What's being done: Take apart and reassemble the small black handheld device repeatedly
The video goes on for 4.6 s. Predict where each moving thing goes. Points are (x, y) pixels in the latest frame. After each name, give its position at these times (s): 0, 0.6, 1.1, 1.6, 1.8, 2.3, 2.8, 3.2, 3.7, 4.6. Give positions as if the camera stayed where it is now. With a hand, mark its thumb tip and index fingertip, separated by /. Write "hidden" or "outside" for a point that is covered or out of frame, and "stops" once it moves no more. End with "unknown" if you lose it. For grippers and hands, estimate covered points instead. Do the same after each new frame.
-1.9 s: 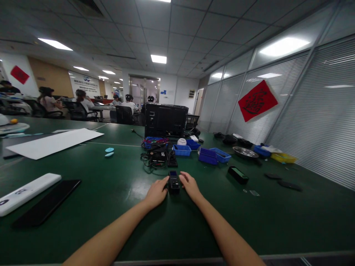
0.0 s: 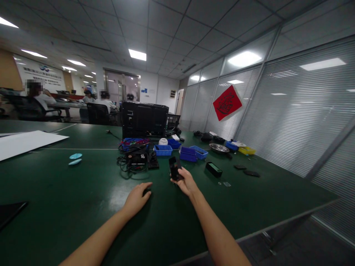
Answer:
black handheld device casing: (174, 168) (163, 181) (164, 182) (164, 182) (164, 181) (164, 181) (165, 182) (166, 188) stops
green circuit board with small screen: (174, 182) (175, 175) (177, 174) (181, 173) (179, 175) (182, 173) (174, 176) (174, 178) (176, 165) (166, 184)
left hand: (150, 192)/(153, 183) (162, 191)/(165, 187) (161, 195)/(165, 185) (161, 195)/(165, 184) (162, 195)/(165, 184) (162, 195)/(166, 185) (153, 186)/(153, 173) (158, 193)/(157, 174) (159, 194)/(159, 181) (159, 194)/(158, 180)
right hand: (178, 170)/(177, 167) (179, 172)/(176, 173) (178, 177)/(178, 170) (179, 176)/(183, 170) (181, 174)/(182, 172) (182, 175)/(186, 172) (177, 179)/(176, 173) (176, 181)/(176, 172) (179, 171)/(180, 166) (172, 186)/(169, 176)

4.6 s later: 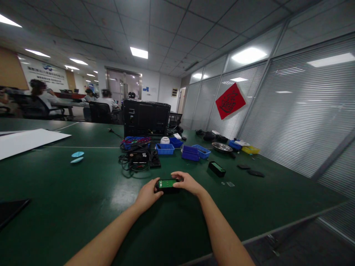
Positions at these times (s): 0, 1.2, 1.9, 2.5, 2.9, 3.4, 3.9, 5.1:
black handheld device casing: (168, 186) (168, 180) (171, 176) (165, 180) (154, 181) (149, 180) (114, 180) (75, 180)
left hand: (161, 193)/(160, 179) (158, 189)/(160, 182) (158, 189)/(159, 182) (155, 185)/(157, 178) (156, 187)/(153, 173) (148, 189)/(149, 174) (116, 187)/(110, 173) (78, 183)/(60, 174)
right hand: (174, 186)/(171, 175) (169, 183)/(172, 176) (174, 181)/(173, 170) (173, 177)/(169, 171) (164, 186)/(156, 181) (169, 182)/(164, 181) (169, 182)/(165, 181) (181, 176)/(177, 174)

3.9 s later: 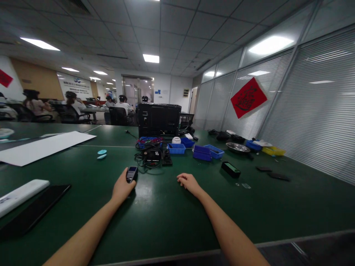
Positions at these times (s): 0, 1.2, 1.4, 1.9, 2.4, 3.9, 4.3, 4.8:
black handheld device casing: (131, 174) (102, 172) (102, 171) (103, 172) (103, 171) (175, 179) (176, 176) (195, 170)
left hand: (134, 180)/(128, 168) (103, 175)/(91, 167) (106, 172)/(91, 168) (106, 174)/(92, 169) (105, 172)/(90, 166) (176, 191)/(172, 174) (168, 186)/(174, 182) (166, 186)/(168, 177)
right hand: (180, 179)/(177, 178) (192, 174)/(188, 172) (194, 176)/(191, 176) (188, 177)/(185, 179) (197, 174)/(194, 177) (190, 173)/(186, 174) (176, 182)/(180, 169) (194, 173)/(199, 172)

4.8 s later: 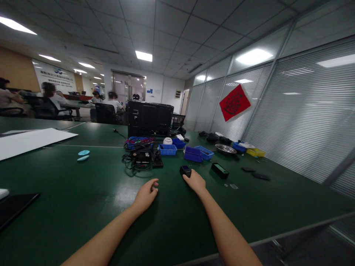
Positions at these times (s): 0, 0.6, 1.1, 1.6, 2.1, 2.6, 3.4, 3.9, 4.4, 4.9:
black handheld device casing: (186, 172) (187, 172) (193, 171) (193, 172) (191, 171) (186, 172) (181, 168) (172, 175) (173, 174) (169, 178)
left hand: (156, 190)/(158, 180) (156, 190)/(158, 179) (157, 191)/(158, 180) (157, 191)/(158, 180) (157, 191)/(159, 180) (157, 191)/(159, 180) (157, 192)/(159, 181) (157, 191)/(159, 181) (160, 191)/(162, 181) (172, 191)/(171, 175)
right hand: (185, 175)/(190, 174) (187, 173)/(191, 171) (190, 171)/(197, 169) (192, 172)/(196, 168) (194, 174)/(193, 166) (185, 177)/(191, 168) (183, 173)/(186, 165) (173, 179)/(175, 170) (178, 174)/(177, 171) (174, 176)/(172, 173)

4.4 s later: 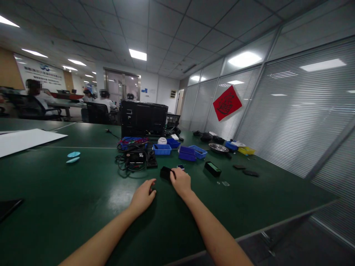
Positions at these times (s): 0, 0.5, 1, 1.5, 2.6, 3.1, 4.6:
black handheld device casing: (167, 174) (163, 177) (163, 180) (164, 180) (164, 180) (170, 180) (166, 186)
green circuit board with small screen: (181, 168) (181, 168) (182, 171) (182, 171) (186, 171) (179, 173) (169, 177)
left hand: (154, 191)/(156, 181) (166, 190)/(166, 174) (163, 190)/(165, 189) (162, 190)/(164, 186) (162, 190)/(164, 186) (161, 188)/(165, 177) (161, 191)/(160, 179)
right hand: (172, 173)/(172, 170) (168, 175)/(166, 173) (179, 173)/(185, 167) (181, 176)/(186, 169) (190, 169)/(190, 170) (182, 177)/(180, 170) (175, 182)/(172, 174)

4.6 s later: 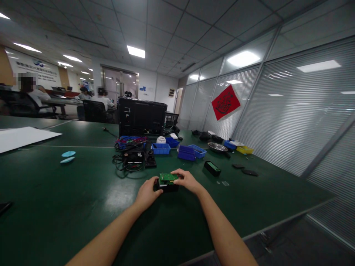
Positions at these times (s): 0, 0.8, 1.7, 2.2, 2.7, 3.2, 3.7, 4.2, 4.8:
black handheld device casing: (166, 187) (165, 183) (177, 174) (179, 172) (176, 173) (175, 175) (160, 178) (158, 178) (138, 184)
green circuit board with small screen: (169, 178) (166, 181) (177, 173) hidden hidden hidden hidden hidden hidden
left hand: (161, 191)/(159, 179) (157, 187)/(155, 175) (156, 186)/(156, 176) (156, 187)/(156, 177) (156, 187)/(157, 176) (157, 186)/(156, 177) (162, 186)/(155, 170) (157, 186)/(157, 172) (136, 194)/(130, 177)
right hand: (175, 183)/(171, 175) (169, 189)/(168, 178) (177, 179)/(182, 172) (181, 177)/(184, 167) (171, 177)/(176, 171) (173, 174)/(177, 176) (170, 174)/(168, 179) (168, 179)/(165, 178) (173, 176)/(170, 176)

